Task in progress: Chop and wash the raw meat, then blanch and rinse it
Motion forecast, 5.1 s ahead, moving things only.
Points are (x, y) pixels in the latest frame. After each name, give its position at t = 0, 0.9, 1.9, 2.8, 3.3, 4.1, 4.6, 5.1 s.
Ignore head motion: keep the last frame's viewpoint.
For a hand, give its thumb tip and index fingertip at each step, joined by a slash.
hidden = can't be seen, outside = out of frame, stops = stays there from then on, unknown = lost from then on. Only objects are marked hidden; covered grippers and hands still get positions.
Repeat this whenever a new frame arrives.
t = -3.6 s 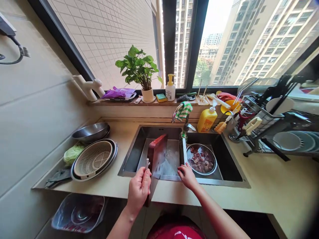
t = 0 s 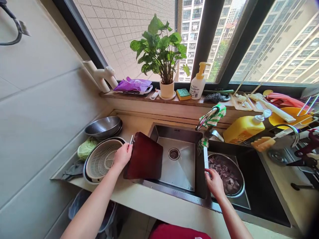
dark red cutting board: (145, 158) (148, 155) (136, 173) (152, 130) (148, 106) (150, 105) (151, 104) (148, 101)
left hand: (133, 145)/(132, 150) (143, 141)/(142, 143) (110, 198)/(110, 205) (131, 120)/(126, 127) (145, 83)/(141, 88) (150, 83)/(150, 79) (150, 84)/(149, 77) (158, 135)/(161, 130)
right hand: (206, 172)/(204, 170) (209, 154)/(208, 151) unknown

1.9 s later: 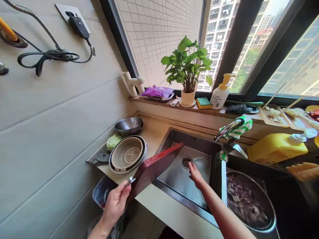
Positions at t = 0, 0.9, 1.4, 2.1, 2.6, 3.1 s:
dark red cutting board: (155, 169) (173, 133) (169, 111) (171, 110) (171, 109) (170, 106)
left hand: (131, 185)/(130, 192) (158, 122)/(152, 127) (169, 91)/(165, 95) (173, 91)/(173, 87) (173, 92)/(173, 85) (176, 139)/(178, 134)

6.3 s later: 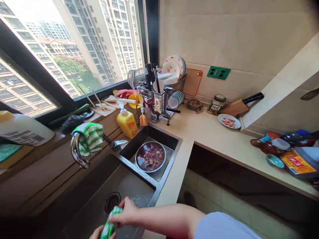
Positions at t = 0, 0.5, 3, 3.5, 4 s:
green and white striped cloth: hidden (197, 166) (222, 138) (182, 127) (229, 141)

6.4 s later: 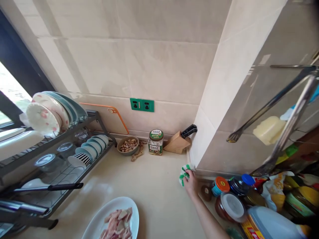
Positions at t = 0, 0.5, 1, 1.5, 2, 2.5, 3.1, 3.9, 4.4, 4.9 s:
green and white striped cloth: (185, 175) (181, 163) (179, 154) (180, 166) (176, 138) (178, 140) (179, 158) (181, 184) (182, 191) (174, 186)
wooden knife block with knives: (178, 143) (178, 143) (181, 142) (180, 156) (158, 161) (156, 163) (156, 160) (158, 158) (164, 159) (185, 159)

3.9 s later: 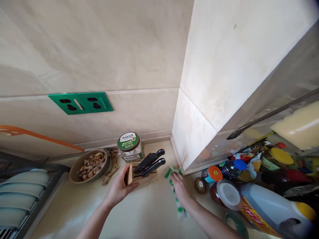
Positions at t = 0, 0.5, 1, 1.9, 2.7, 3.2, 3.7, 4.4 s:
green and white striped cloth: (175, 187) (178, 192) (168, 191) (149, 189) (147, 190) (133, 119) (147, 125) (154, 150)
wooden knife block with knives: (141, 173) (149, 172) (175, 162) (175, 150) stops
clear jar with green lid: (131, 147) (131, 147) (131, 147) (133, 149) (99, 217) (119, 185) (121, 182) (131, 162)
left hand: (137, 181)/(132, 165) (147, 183)/(143, 164) (165, 161)/(177, 151) (134, 154)/(136, 133) outside/(102, 198) (117, 199)/(119, 166) (116, 197)/(120, 166) (133, 166)/(131, 144)
right hand: (175, 180)/(168, 174) (182, 194)/(176, 184) unknown

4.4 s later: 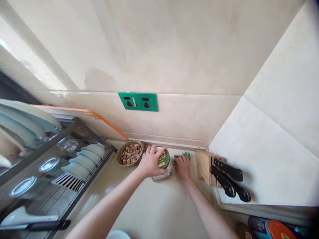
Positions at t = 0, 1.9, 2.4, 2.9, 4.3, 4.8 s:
green and white striped cloth: (183, 158) (122, 179) outside outside outside outside
clear jar with green lid: (161, 164) (178, 168) (178, 168) (178, 168) hidden hidden
right hand: (175, 162)/(173, 161) (103, 192)/(101, 183) outside outside unknown

